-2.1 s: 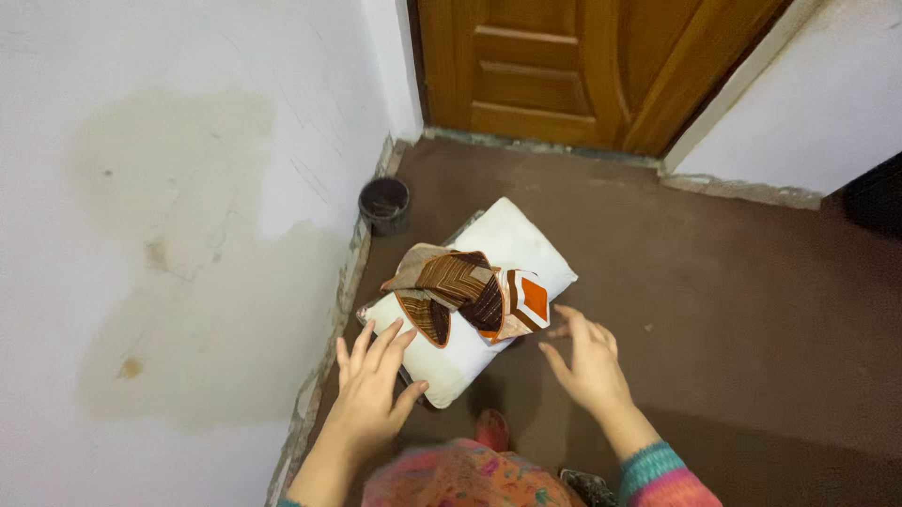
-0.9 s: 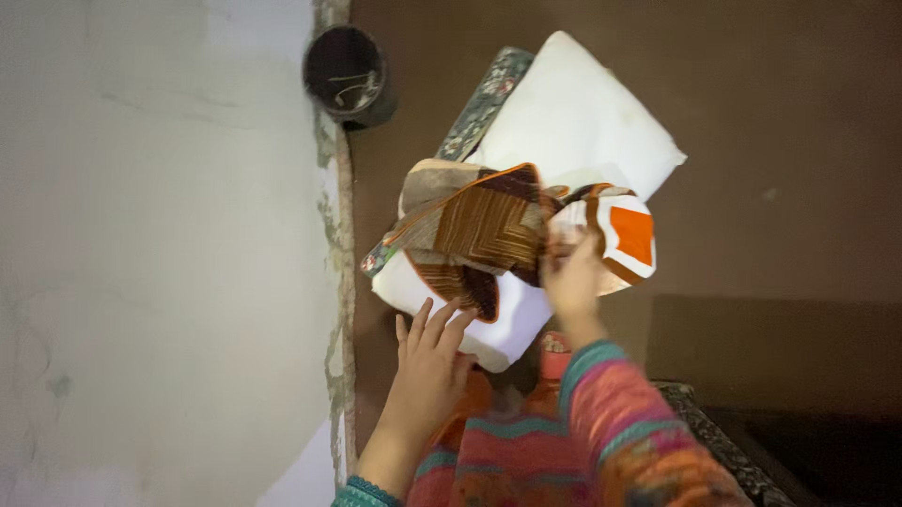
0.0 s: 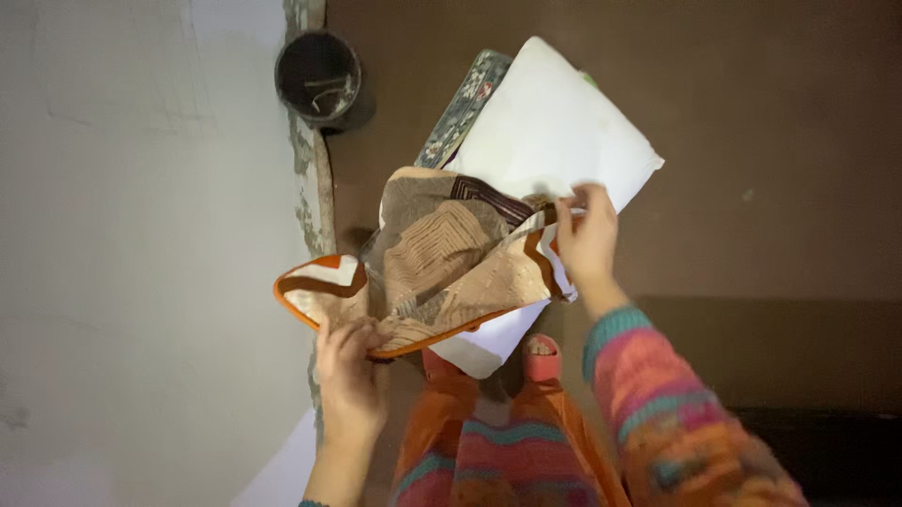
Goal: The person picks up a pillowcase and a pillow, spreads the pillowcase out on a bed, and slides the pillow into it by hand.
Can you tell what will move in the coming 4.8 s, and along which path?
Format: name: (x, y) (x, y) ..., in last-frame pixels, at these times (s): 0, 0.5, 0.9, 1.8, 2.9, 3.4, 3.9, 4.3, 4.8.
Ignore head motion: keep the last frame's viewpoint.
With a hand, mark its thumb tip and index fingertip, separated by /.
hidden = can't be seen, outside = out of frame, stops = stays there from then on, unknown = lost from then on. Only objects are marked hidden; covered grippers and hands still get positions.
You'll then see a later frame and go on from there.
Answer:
beige patterned pillowcase with orange trim: (437, 282) (452, 271) (470, 304) outside outside outside outside outside outside
brown patterned pillowcase with orange trim: hidden hidden (597, 223) outside outside outside outside hidden outside
left hand: (373, 362)/(374, 335) (397, 360)/(391, 338) (397, 392)/(391, 381) unknown
right hand: (563, 204)/(580, 190) (569, 209)/(566, 165) (619, 256)/(637, 207) unknown

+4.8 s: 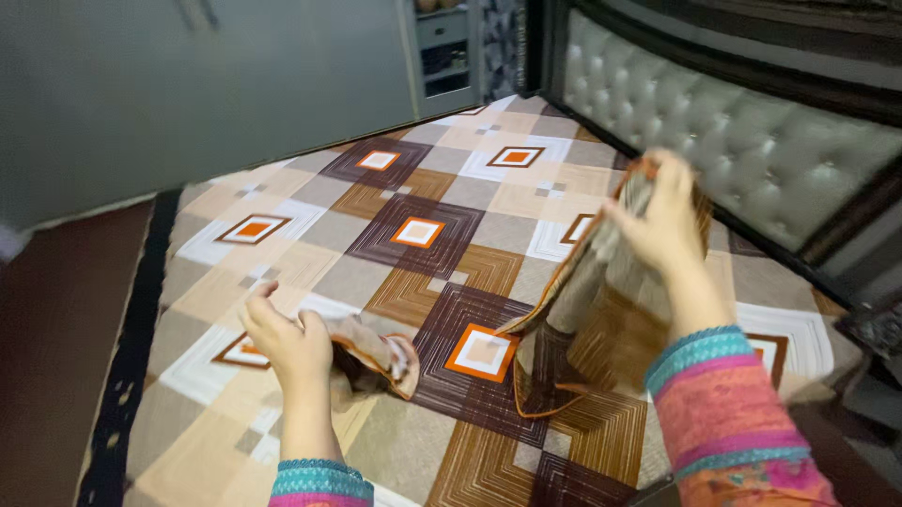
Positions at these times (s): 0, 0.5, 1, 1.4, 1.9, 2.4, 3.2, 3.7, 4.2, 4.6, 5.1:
brown patterned pillowcase with orange trim: (599, 310) (567, 372) stops
left hand: (299, 313)/(272, 286) (263, 410)/(210, 406) outside unknown
right hand: (614, 205)/(653, 156) (480, 322)/(494, 282) (285, 461)/(283, 411) outside outside outside outside outside outside outside outside

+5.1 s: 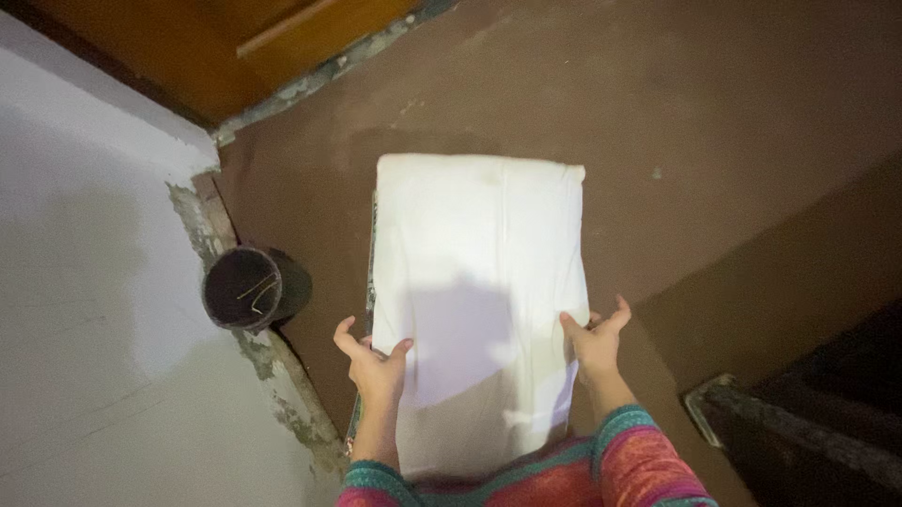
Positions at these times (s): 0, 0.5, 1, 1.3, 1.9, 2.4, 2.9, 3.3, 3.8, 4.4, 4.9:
white pillow: (479, 317) (634, 366) outside outside outside outside outside outside outside stops
left hand: (410, 345)/(347, 320) (441, 368)/(341, 309) outside/(498, 425) unknown
right hand: (563, 319)/(616, 299) (769, 336)/outside outside unknown

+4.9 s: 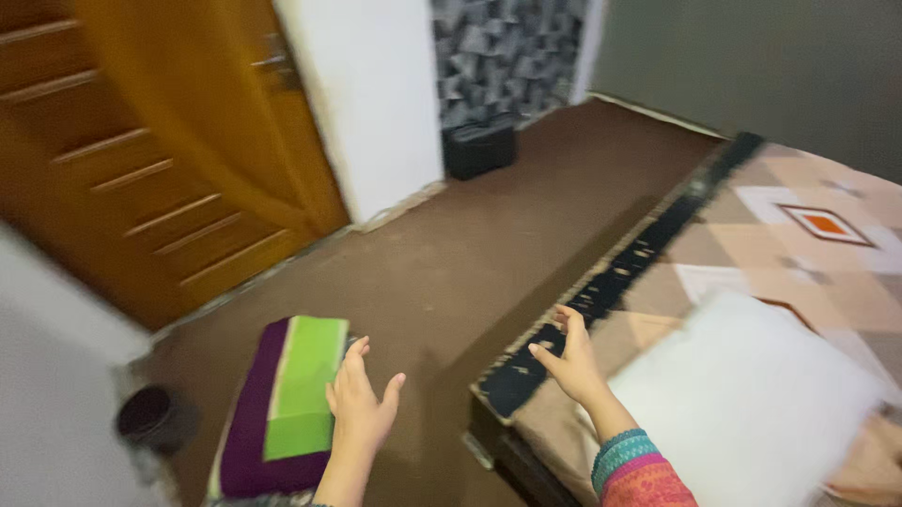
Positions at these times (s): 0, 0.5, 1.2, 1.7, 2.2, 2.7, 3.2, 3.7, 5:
green and purple pillow: (285, 406) (285, 406) (285, 406) (285, 406) (285, 406) (347, 384) (333, 351) (299, 299) outside
left hand: (398, 379)/(361, 339) (245, 390)/(198, 362) (242, 366)/(204, 355) (291, 365)/(262, 352) (300, 379)/(289, 374) (315, 383)/(297, 384) (317, 362)/(278, 351) (267, 325)/(220, 303) (442, 499)/(452, 410)
right hand: (534, 347)/(560, 307) (375, 340)/(399, 299) (349, 325)/(368, 295) (361, 338)/(379, 311) (366, 361)/(383, 337) (369, 376)/(399, 353) (361, 345)/(386, 310) (342, 294)/(372, 250) outside

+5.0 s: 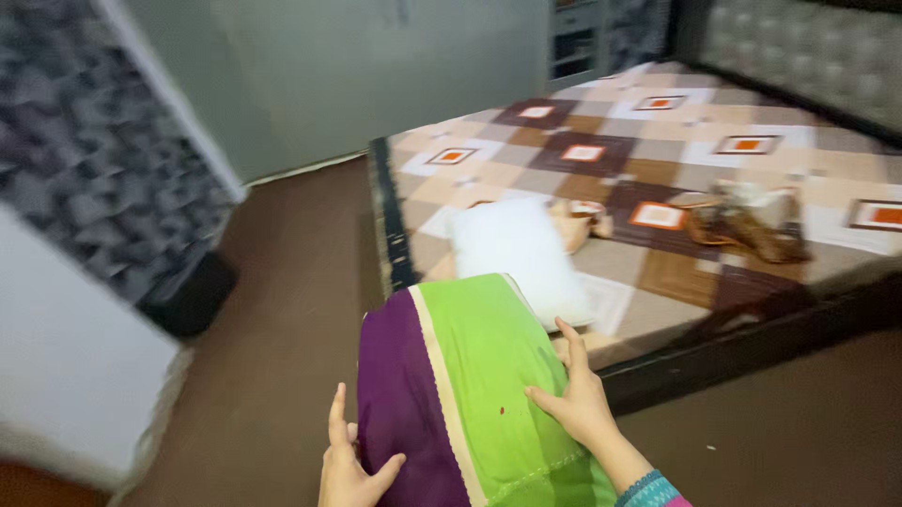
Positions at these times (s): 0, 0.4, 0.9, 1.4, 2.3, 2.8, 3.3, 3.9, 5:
brown patterned pillowcase with orange trim: (744, 223) (744, 223) (744, 223) (744, 223) (744, 223) (744, 223) (753, 243) (794, 170) (881, 52)
green and purple pillow: (472, 408) (621, 376) (733, 334) (754, 258) (710, 161) (681, 185) (681, 185) (688, 177) (685, 175)
left hand: (395, 454)/(333, 382) (540, 407)/(499, 332) (649, 341)/(626, 272) (685, 247)/(668, 189) (664, 153)/(629, 127) (679, 207)/(653, 187) (689, 213)/(653, 199) (717, 187)/(683, 166) (754, 142)/(722, 114)
right hand: (530, 391)/(563, 318) (694, 372)/(751, 310) (812, 331)/(899, 289) (823, 254)/(889, 221) (754, 117)/(786, 73) (743, 219)/(752, 201) (758, 258)/(780, 233) (802, 169)/(827, 134) (851, 39)/outside

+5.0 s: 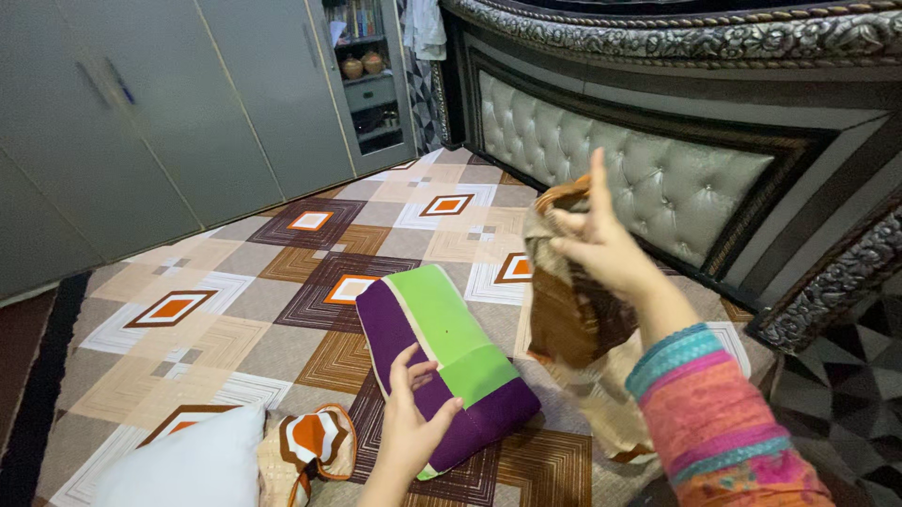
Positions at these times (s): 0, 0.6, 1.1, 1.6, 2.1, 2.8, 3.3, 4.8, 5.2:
brown patterned pillowcase with orange trim: (581, 310) (456, 370) (463, 347) (517, 307) (499, 333) (476, 379) (464, 355) (498, 278) (467, 329)
left hand: (460, 401)/(415, 346) (430, 384)/(382, 353) (393, 356)/(393, 330) (537, 373)/(485, 326) (458, 385)/(441, 350) (435, 388)/(409, 352) (433, 338)/(407, 307) (382, 358)/(396, 315) (366, 377)/(381, 348)
right hand: (557, 242)/(607, 154) (487, 278)/(533, 206) (501, 282)/(504, 240) (511, 277)/(519, 248) (505, 288)/(504, 267) (486, 406)/(470, 366) (486, 417)/(481, 356) (587, 238)/(594, 209) (532, 281)/(524, 263)

